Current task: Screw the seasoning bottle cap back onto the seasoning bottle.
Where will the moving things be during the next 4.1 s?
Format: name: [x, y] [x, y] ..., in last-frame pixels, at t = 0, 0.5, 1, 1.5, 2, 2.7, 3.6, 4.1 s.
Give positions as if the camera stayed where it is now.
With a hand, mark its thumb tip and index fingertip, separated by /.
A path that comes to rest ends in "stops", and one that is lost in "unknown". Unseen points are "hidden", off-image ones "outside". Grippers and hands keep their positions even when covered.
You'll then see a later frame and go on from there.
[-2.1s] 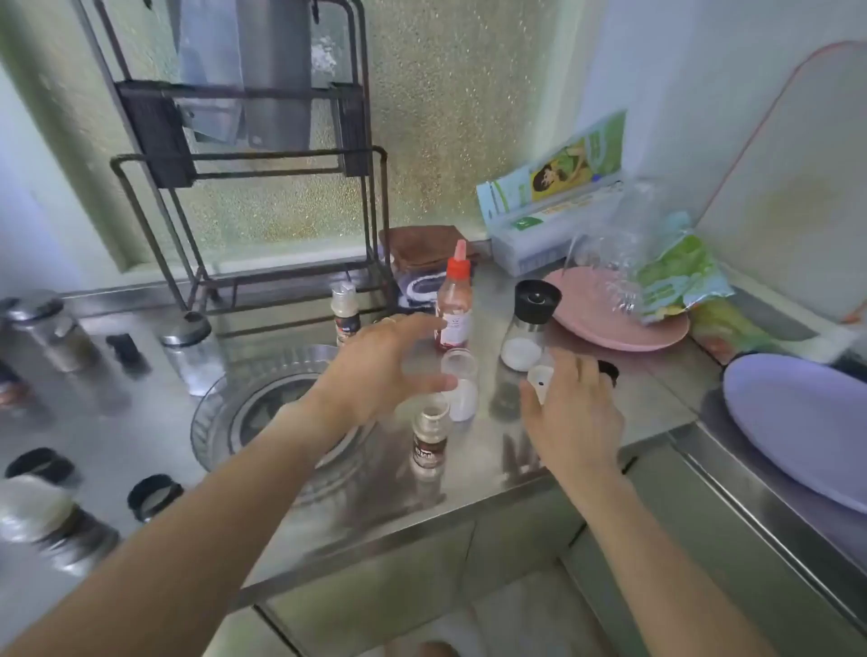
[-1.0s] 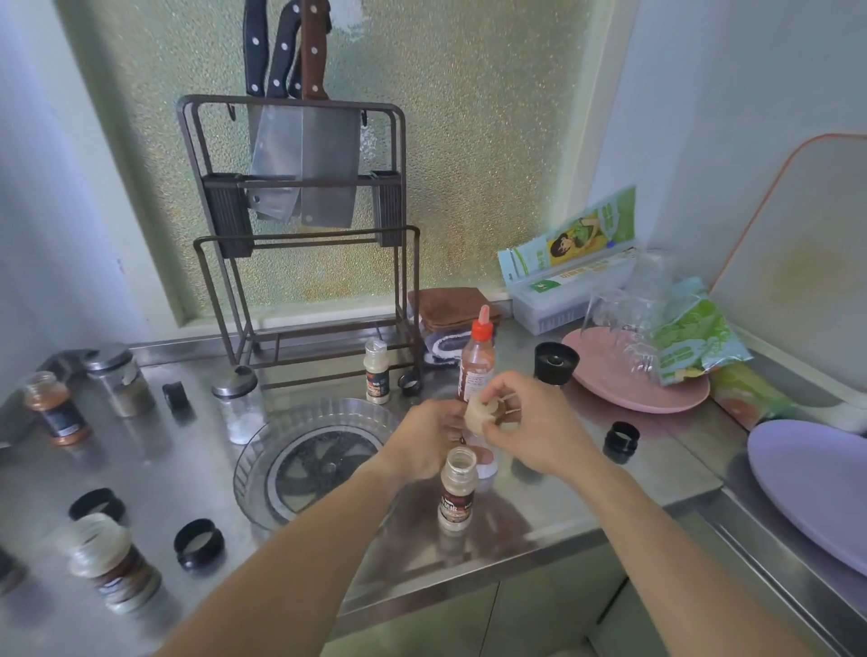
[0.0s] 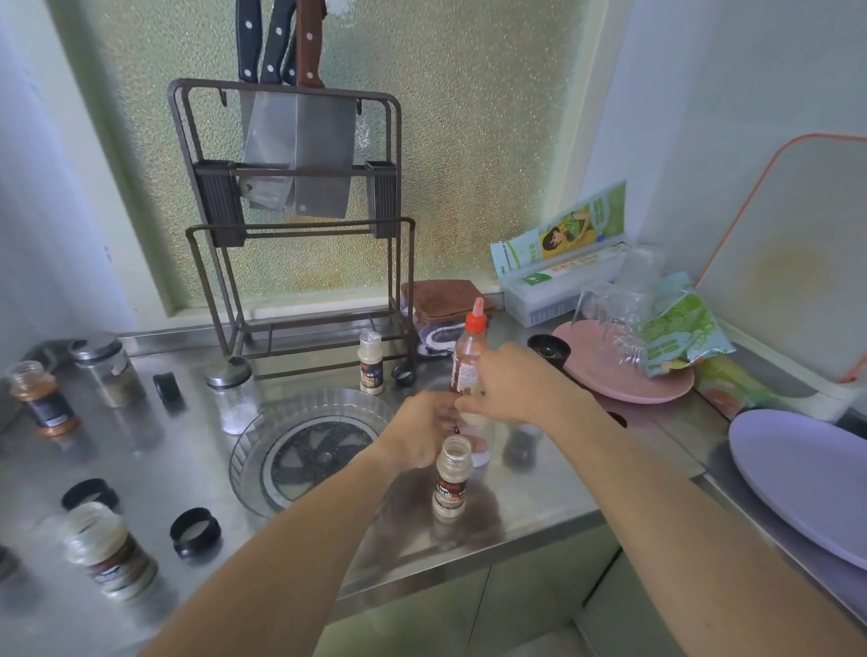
seasoning bottle with red-brown label: [451, 478] [451, 478] [451, 478] [451, 478] [451, 478] [451, 478] [462, 463] [458, 472]
black screw cap: [616, 420] [616, 420] [616, 420] [616, 420] [616, 420] [604, 431] [476, 437] [465, 448]
left hand: [469, 439]/[471, 427] [481, 442]/[477, 421] [484, 444]/[478, 421] [471, 434]/[467, 420] [476, 459]/[474, 423] [461, 459]/[440, 445] [478, 484]/[459, 444] [472, 486]/[456, 440]
right hand: [463, 400]/[493, 388] [468, 397]/[478, 383] [466, 400]/[477, 376] [458, 405]/[472, 370] [461, 410]/[473, 384] [601, 433]/[603, 409] [479, 460]/[478, 431] [465, 465]/[463, 441]

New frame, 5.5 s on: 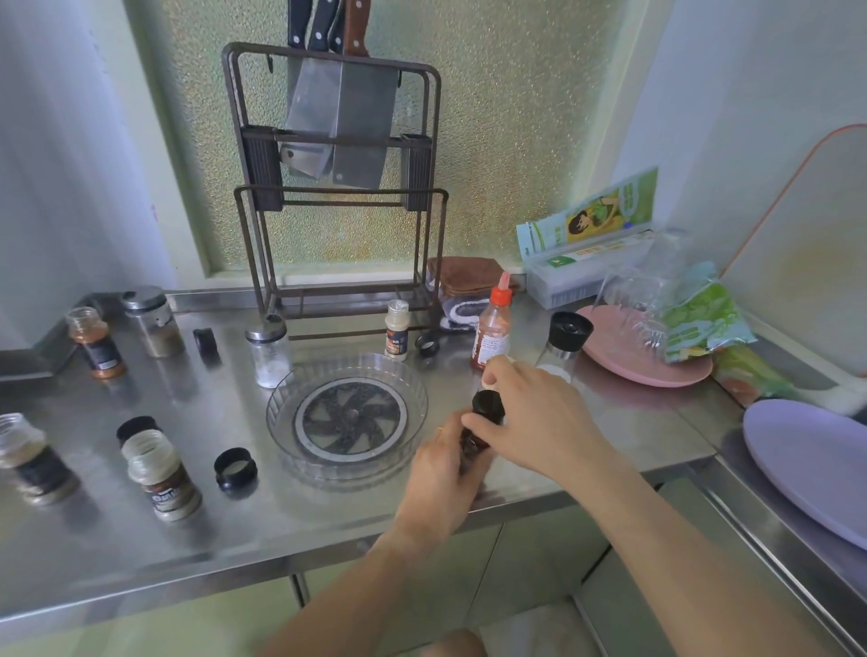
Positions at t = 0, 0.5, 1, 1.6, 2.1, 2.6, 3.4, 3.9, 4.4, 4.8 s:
seasoning bottle with dark label: [397, 331] [397, 331] [397, 331] [395, 319] [421, 305] [441, 346] [416, 373] [416, 376] [417, 370] [558, 373]
black screw cap: [428, 344] [428, 344] [428, 344] [420, 333] [432, 261] [456, 318] [435, 339] [437, 338] [436, 339] [570, 330]
left hand: [492, 446]/[480, 415] [489, 450]/[480, 422] [406, 352]/[403, 322] [402, 329]/[385, 317] [435, 314]/[427, 293] [460, 359]/[454, 326] [436, 390]/[436, 350] [438, 390]/[437, 352] [443, 383]/[436, 350] [492, 429]/[449, 366]
right hand: [466, 411]/[485, 379] [471, 414]/[483, 389] [455, 333]/[467, 320] [418, 345]/[428, 345] [423, 283]/[425, 248] [473, 336]/[430, 290] [404, 353]/[443, 334] [411, 362]/[448, 340] [426, 364]/[429, 337] [558, 350]/[555, 313]

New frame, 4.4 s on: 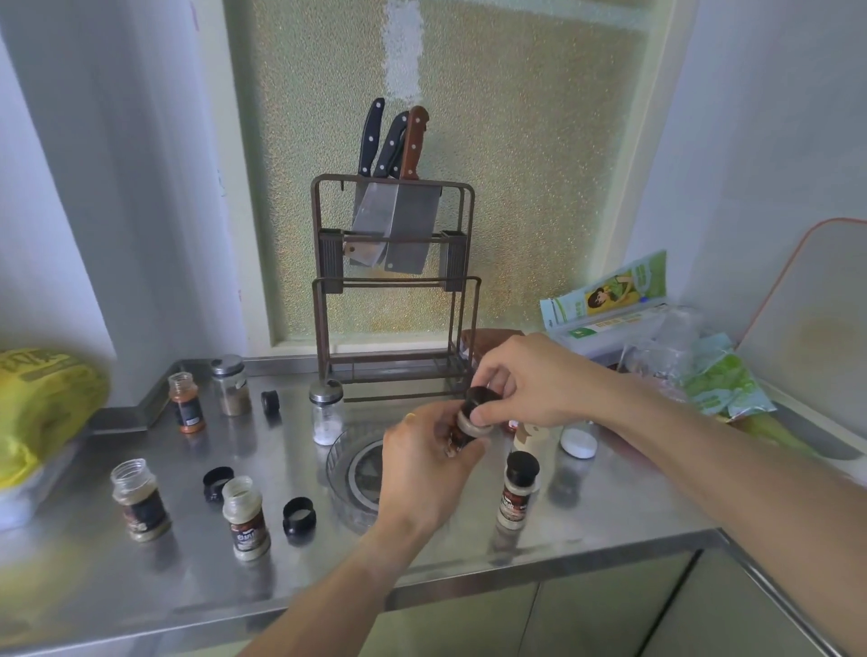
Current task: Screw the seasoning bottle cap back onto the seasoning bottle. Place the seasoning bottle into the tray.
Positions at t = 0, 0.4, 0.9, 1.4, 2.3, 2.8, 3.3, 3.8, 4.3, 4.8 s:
seasoning bottle with red-brown label: [513, 503] [513, 503] [514, 479] [501, 484] stops
seasoning bottle with dark label: [465, 428] [580, 434] [553, 491] [508, 498] stops
black screw cap: [480, 404] [589, 397] [565, 459] [553, 460] [525, 463] stops
pale seasoning bottle with brown label: [245, 519] [245, 519] [245, 519] [245, 519] [255, 503] [257, 506] [256, 508] [263, 509] stops
black screw cap: [299, 516] [299, 516] [299, 516] [299, 516] [285, 444] [255, 471] stops
left hand: [485, 440]/[479, 412] [525, 484]/[486, 427] [515, 490]/[508, 477] [409, 472]/[398, 440] [268, 524]/[251, 495] [269, 520]/[260, 505] [266, 520]/[261, 501] [266, 525]/[260, 496] [268, 523]/[261, 492] [272, 524]/[264, 499]
right hand: [472, 423]/[473, 402] [580, 414]/[576, 383] [553, 475]/[563, 457] [480, 448]/[491, 408] [268, 457]/[261, 416] [254, 489]/[252, 468] [250, 495]/[244, 461] [241, 498]/[261, 467] [236, 497]/[268, 467] [248, 490]/[268, 473]

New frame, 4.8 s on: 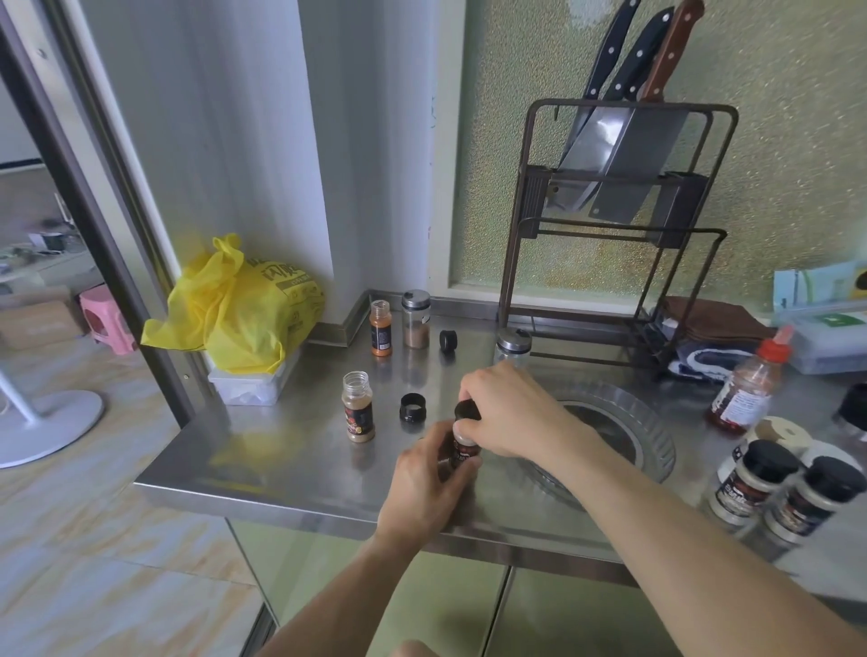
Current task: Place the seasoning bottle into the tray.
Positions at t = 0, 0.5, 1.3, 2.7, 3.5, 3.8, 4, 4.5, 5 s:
brown seasoning bottle with black label: [358, 408] [358, 408] [386, 402] [400, 411] [408, 420] [408, 421] [415, 431] stops
black screw cap: [413, 408] [413, 408] [410, 345] [408, 379] [411, 390] [408, 395] stops
orange seasoning bottle: [381, 329] [381, 329] [381, 329] [381, 329] [381, 329] [381, 329] [381, 329] [380, 324] [379, 310]
black screw cap: [448, 340] [448, 340] [448, 340] [448, 340] [448, 340] [448, 340] [448, 340] [442, 324] [435, 306]
left hand: [473, 460]/[466, 434] [372, 423]/[352, 405] [398, 419]/[385, 405] [416, 422]/[405, 401] [426, 432]/[414, 415] [431, 435]/[411, 421] [433, 440]/[403, 402] [395, 331]/[369, 305] [391, 318]/[377, 305]
right hand: [461, 423]/[477, 411] [416, 378]/[430, 354] [392, 360]/[394, 339] [392, 389]/[413, 377] [412, 400]/[410, 383] [413, 403]/[414, 390] [389, 394]/[399, 361] [448, 340]/[449, 295] [431, 314]/[421, 302]

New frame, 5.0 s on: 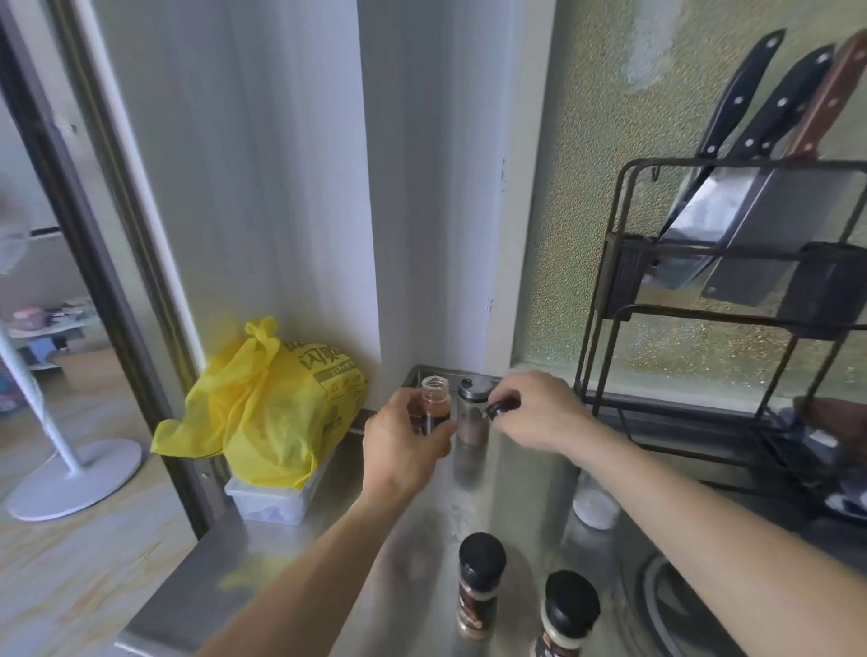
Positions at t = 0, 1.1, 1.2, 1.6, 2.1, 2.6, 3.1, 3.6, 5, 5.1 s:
pale seasoning bottle with brown label: [559, 653] [559, 653] [559, 653] [559, 653] [559, 653] [559, 653] [559, 653] [559, 653] [659, 602] [725, 618]
black screw cap: [571, 608] [571, 608] [571, 608] [571, 608] [571, 608] [571, 608] [571, 608] [571, 608] [702, 564] [758, 566]
brown seasoning bottle with black label: [490, 629] [490, 629] [490, 629] [490, 629] [490, 629] [490, 629] [490, 629] [490, 629] [599, 587] [663, 577]
black screw cap: [484, 563] [484, 563] [484, 563] [484, 563] [484, 563] [484, 563] [484, 563] [484, 563] [587, 527] [653, 517]
orange seasoning bottle: [433, 408] [823, 533] [840, 560] [815, 549] [786, 537] [726, 473] [656, 464] [556, 473] [524, 548] [524, 548]
black screw cap: [503, 405] outside outside outside outside [797, 427] [717, 425] [578, 423] hidden hidden
left hand: [449, 424]/[432, 405] outside outside outside/[864, 562] outside/[858, 566] [794, 519]/[782, 493] [719, 506]/[695, 475] [595, 489]/[566, 455] [603, 577]/[604, 509] [663, 563]/[673, 498]
right hand: [501, 422]/[487, 403] outside/[838, 456] [852, 500]/outside outside/[839, 478] [842, 531]/[835, 471] [807, 474]/[792, 413] [699, 474]/[681, 402] [571, 444]/[571, 403] [674, 592]/[692, 550] [736, 598]/[750, 547]

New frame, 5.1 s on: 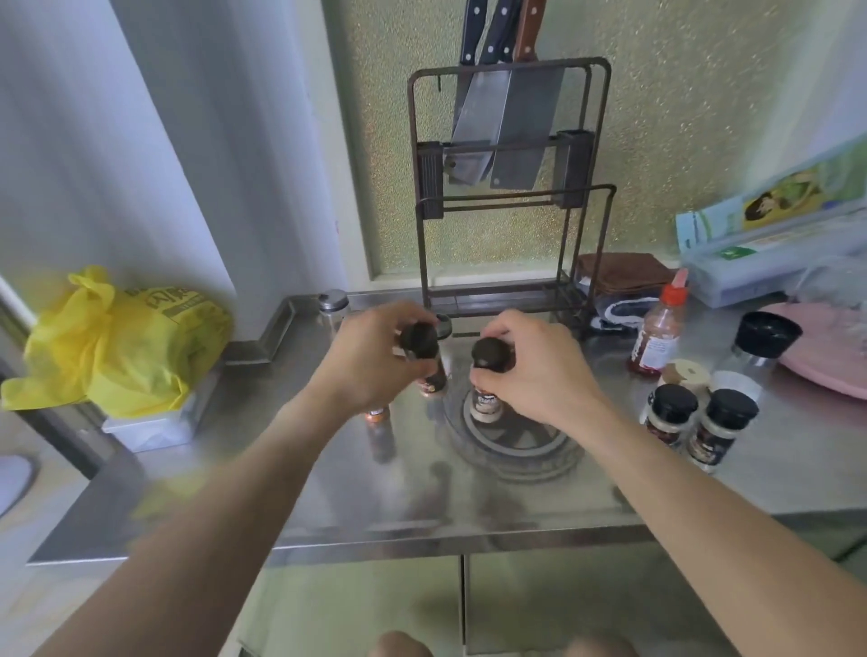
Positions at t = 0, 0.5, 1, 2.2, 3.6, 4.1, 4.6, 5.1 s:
pale seasoning bottle with brown label: [486, 397] [501, 438] stops
black screw cap: [490, 355] [504, 398] stops
brown seasoning bottle with black label: [429, 375] [472, 422] stops
black screw cap: [419, 340] [473, 384] stops
sauce bottle with red nozzle: [660, 331] [660, 331] [660, 331] [528, 297] [481, 345] stops
glass salt grinder with black top: [752, 355] [752, 355] hidden [612, 282] [525, 339] stops
metal-lidded shaker of brown spice: [335, 313] [335, 313] [335, 313] [335, 313] [339, 319] [335, 315] [442, 292] [459, 355]
metal-lidded shaker of white salt: [440, 332] [440, 332] [440, 332] [440, 332] [440, 332] [421, 342] [528, 267] [573, 353]
left hand: [428, 367]/[433, 326] [473, 409]/[486, 365] [588, 319]/[580, 282] [546, 289]/[533, 271] [349, 311]/[329, 279] [343, 313]/[329, 288] [459, 294]/[447, 248] [468, 367]/[465, 319]
right hand: [472, 375]/[484, 344] [486, 417]/[501, 378] [651, 318]/[670, 290] [592, 274]/[614, 254] [410, 309]/[410, 289] [435, 340]/[425, 328] [524, 297]/[541, 252] [563, 376]/[580, 342]

